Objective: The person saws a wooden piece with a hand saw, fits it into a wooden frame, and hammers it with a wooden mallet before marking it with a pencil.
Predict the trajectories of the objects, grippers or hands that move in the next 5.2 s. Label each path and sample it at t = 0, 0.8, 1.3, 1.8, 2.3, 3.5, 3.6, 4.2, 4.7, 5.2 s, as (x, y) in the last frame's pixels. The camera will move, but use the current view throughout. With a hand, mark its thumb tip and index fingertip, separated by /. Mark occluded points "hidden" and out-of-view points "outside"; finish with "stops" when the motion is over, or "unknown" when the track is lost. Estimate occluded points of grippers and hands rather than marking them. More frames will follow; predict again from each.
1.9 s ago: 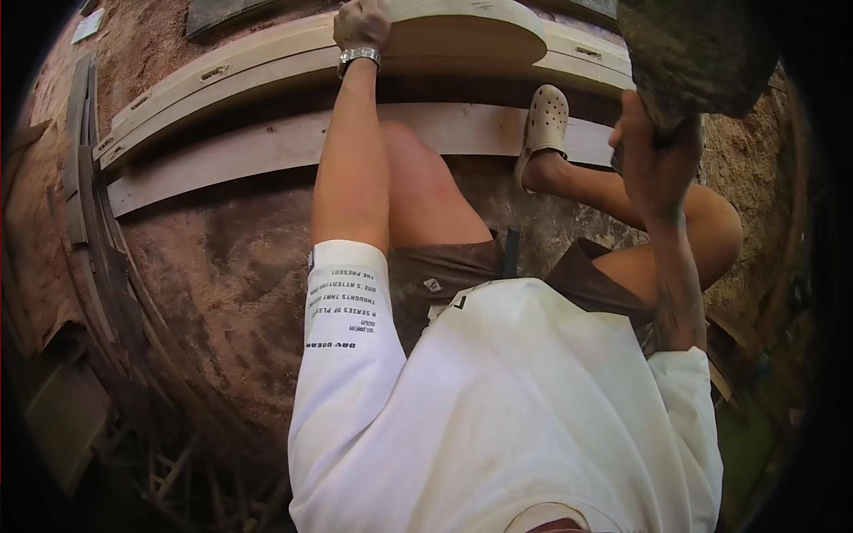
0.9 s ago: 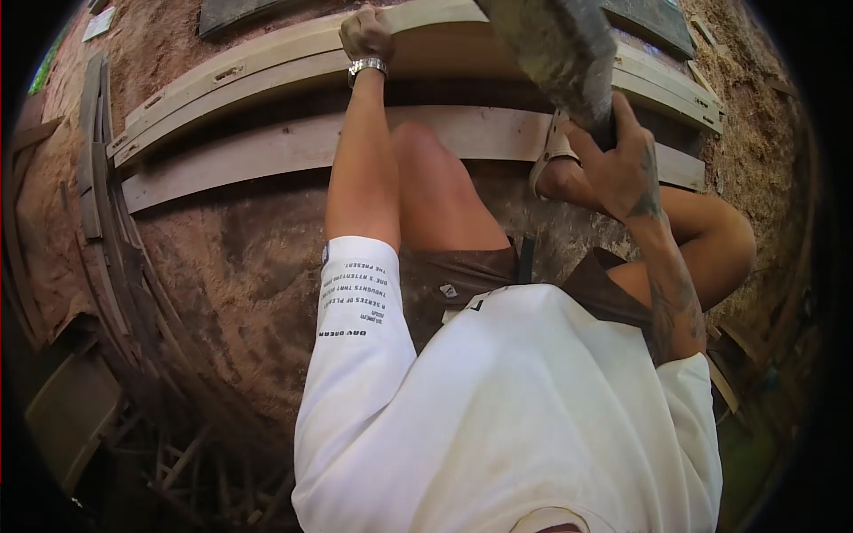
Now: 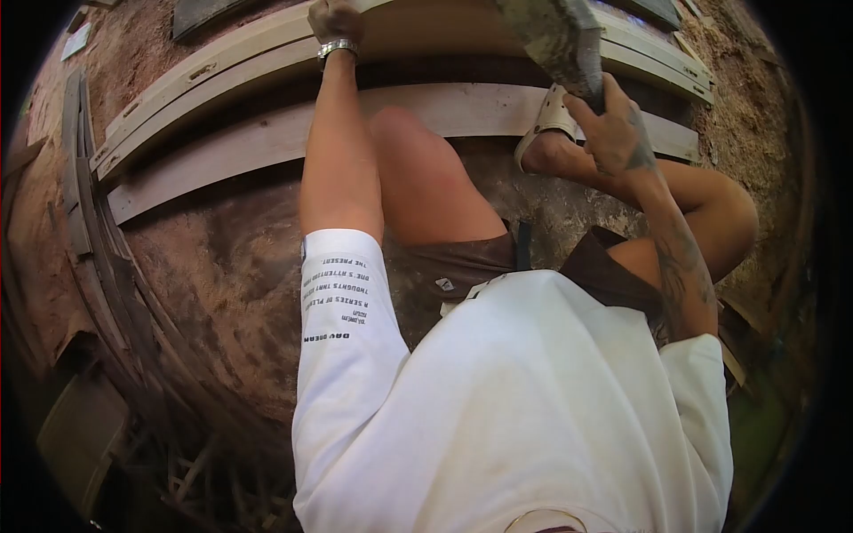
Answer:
dark wooden mallet: (562, 43) (565, 71) (566, 72) (600, 22) outside outside outside outside outside outside
half-round wooden piece with joined rail: (420, 24) (437, 14) (437, 15) (470, 46) (456, 90) (444, 95) (445, 96) (455, 92) (461, 85) (451, 21)
left hand: outside (322, 2)/(314, 5) (333, 39)/(361, 26) (438, 57)/(440, 32) (432, 147)/(444, 106) (430, 144)/(445, 106) (430, 144)/(444, 107) (434, 153)/(443, 109) (424, 137)/(442, 95) (430, 38)/outside
right hand: (571, 95)/(582, 92) (558, 133)/(569, 132) (556, 135)/(572, 130) (598, 64)/(607, 69) outside (460, 67)/(438, 55) (478, 68)/(457, 54) (518, 115)/(501, 81) (524, 87)/(507, 68) outside

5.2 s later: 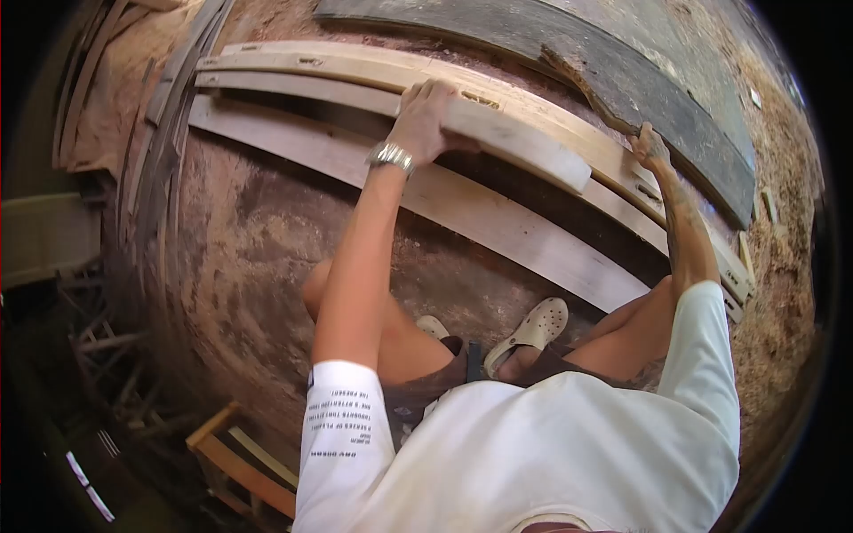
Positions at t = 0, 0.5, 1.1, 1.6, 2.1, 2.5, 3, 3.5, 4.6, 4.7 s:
dark wooden mallet: (596, 97) (623, 117) (548, 135) (509, 97) (496, 94) (489, 114) (550, 163) (503, 136) (322, 142) (362, 134)
half-round wooden piece with joined rail: (496, 137) (498, 124) (487, 118) (488, 127) (485, 133) (479, 126) (483, 133) (511, 121) (481, 130) (487, 128)
left hand: (472, 144)/(454, 94) (453, 108)/(448, 69) (460, 110)/(453, 70) (462, 106)/(442, 65) (461, 113)/(443, 68) (462, 109)/(449, 67) (450, 107)/(437, 69) (430, 81)/(429, 67) (518, 124)/(503, 85) (520, 125)/(505, 85)
right hand: (629, 133)/(642, 132) (608, 222)/(634, 207) (532, 213)/(575, 204) (505, 210)/(551, 197) (509, 197)/(572, 157) (496, 196)/(539, 168) (519, 265)/(564, 248) (487, 239)/(526, 213) (342, 215)/(365, 205) (330, 206)/(351, 199)

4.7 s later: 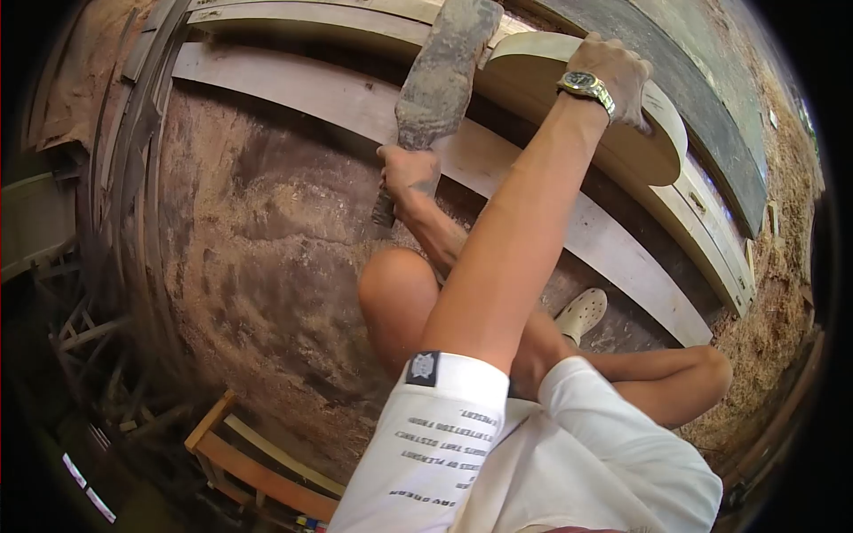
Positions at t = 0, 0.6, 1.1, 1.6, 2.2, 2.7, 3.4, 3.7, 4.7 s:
dark wooden mallet: (437, 91) (457, 103) (446, 96) (448, 89) (466, 99) (599, 266) (663, 90) (667, 95) (681, 82)
half-round wooden piece with joined rail: (606, 120) (569, 92) (574, 90) (577, 89) (582, 89) (616, 105) (604, 119) (599, 120) (564, 111)
left hand: (647, 129)/(634, 81) (647, 131)/(636, 80) (645, 134)/(634, 82) (648, 131)/(636, 79) (646, 136)/(636, 83) (583, 98)/(570, 45) (551, 78)/(528, 37) (547, 74)/(531, 39) (500, 143)/(466, 137)
right hand: (389, 180)/(408, 171) (432, 186)/(441, 194) (419, 186)/(431, 189) (378, 174)/(387, 182) (412, 185)/(419, 196) (581, 381)/(591, 359) (718, 208)/(749, 153) (735, 211)/(761, 151) (676, 390)/(673, 389)

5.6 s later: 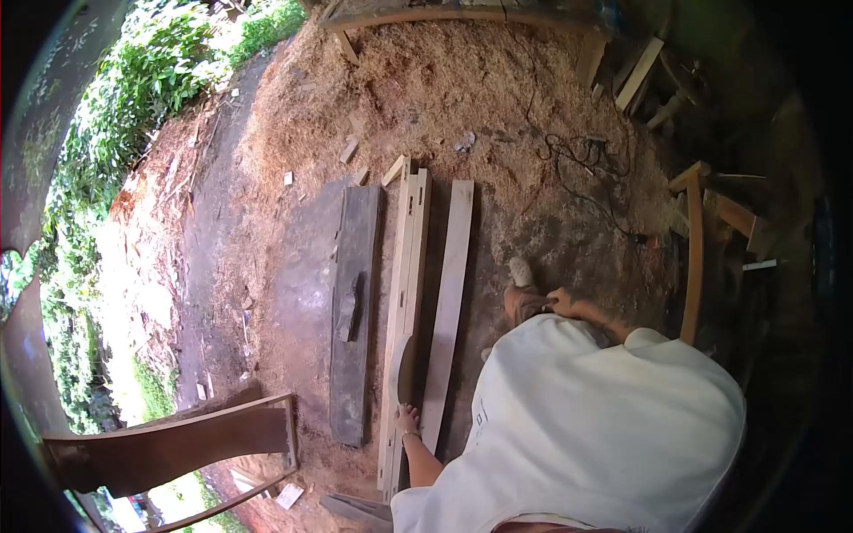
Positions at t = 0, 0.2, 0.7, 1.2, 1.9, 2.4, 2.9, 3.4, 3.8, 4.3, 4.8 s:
half-round wooden piece with joined rail: (404, 373) (404, 373) (404, 373) (404, 373) (404, 373) (404, 373) (404, 373) (417, 367) (448, 369) stops
yellow pencil: hidden hidden hidden hidden (511, 1) (454, 56) (409, 204) (389, 328) (412, 365) (414, 370) (414, 372)
left hand: (402, 403)/(402, 402) (433, 413)/(435, 414) (480, 192)/(486, 207) (488, 127)/(489, 136) (455, 63)/(453, 73) (502, 192)/(502, 200) (442, 347)/(444, 348) (389, 386)/(400, 388) (432, 391)/(435, 388) stops
right hand: (543, 306)/(546, 305) (569, 260)/(571, 268) (593, 116)/(595, 122) (548, 42)/(550, 44) (492, 18)/(495, 19) (449, 85)/(450, 85) (411, 222)/(412, 217) (383, 333)/(396, 330) (406, 372)/(416, 373) (412, 378)/(417, 378) (412, 381)/(417, 380)

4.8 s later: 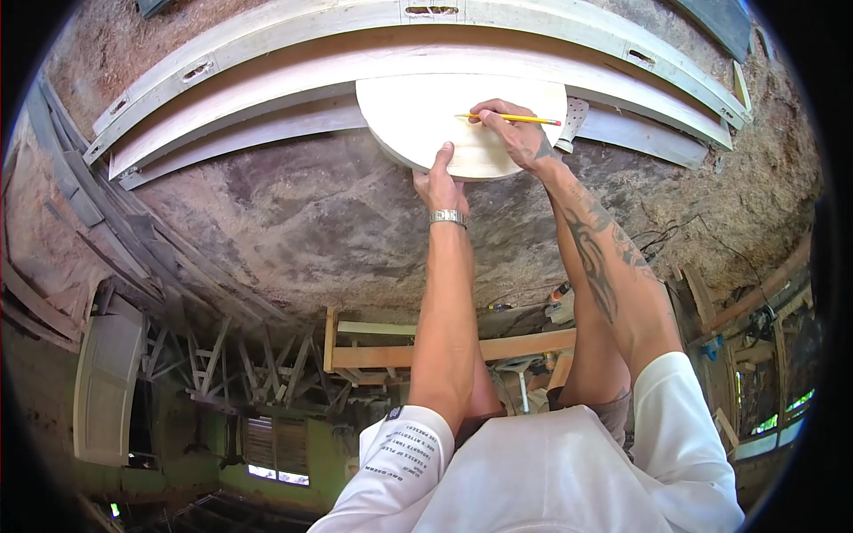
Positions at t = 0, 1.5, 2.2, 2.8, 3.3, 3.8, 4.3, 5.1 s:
half-round wooden piece with joined rail: (456, 123) (452, 122) (457, 126) (462, 120) (461, 119) (461, 113) (468, 77) (501, 61)
yellow pencil: (512, 117) (484, 206) (489, 198) (486, 198) (476, 193) (480, 186) (516, 170) (663, 150)
left hand: (449, 146)/(429, 140) (451, 140)/(447, 141) (446, 140)/(432, 142) (447, 139)/(429, 142) (446, 138)/(431, 139) (444, 134)/(445, 142) (454, 88)/(457, 106) (498, 43)/(488, 50)
right hand: (482, 113)/(473, 113) (473, 202)/(469, 169) (485, 196)/(481, 170) (477, 194)/(474, 167) (468, 195)/(471, 170) (469, 183)/(469, 148) (498, 158)/(504, 109) (666, 149)/(663, 114)

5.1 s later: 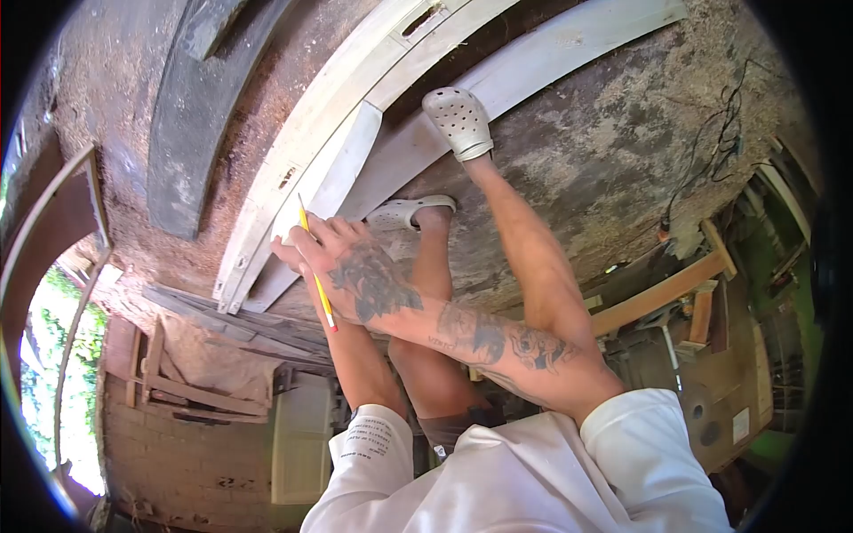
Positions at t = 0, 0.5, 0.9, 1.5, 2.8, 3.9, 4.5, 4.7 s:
half-round wooden piece with joined rail: (336, 173) (347, 164) (320, 175) (303, 171) (317, 182) (305, 187) stops
yellow pencil: (317, 266) (334, 271) (414, 326) (471, 306) (475, 306) (454, 324) (423, 328) (418, 333)
left hand: (280, 227)/(297, 212) (299, 255)/(325, 229) (268, 234)/(283, 208) (303, 201)/(307, 179) (348, 134)/(367, 103) (439, 304)/(441, 297) (443, 293)/(444, 287) (444, 309)/(449, 308)
right hand: (310, 271)/(301, 237) (330, 271)/(327, 237) (408, 323)/(410, 304) (462, 304)/(464, 286) (472, 303)/(474, 285) (442, 324)/(441, 309) (412, 328)/(412, 316) (406, 332)/(404, 322)

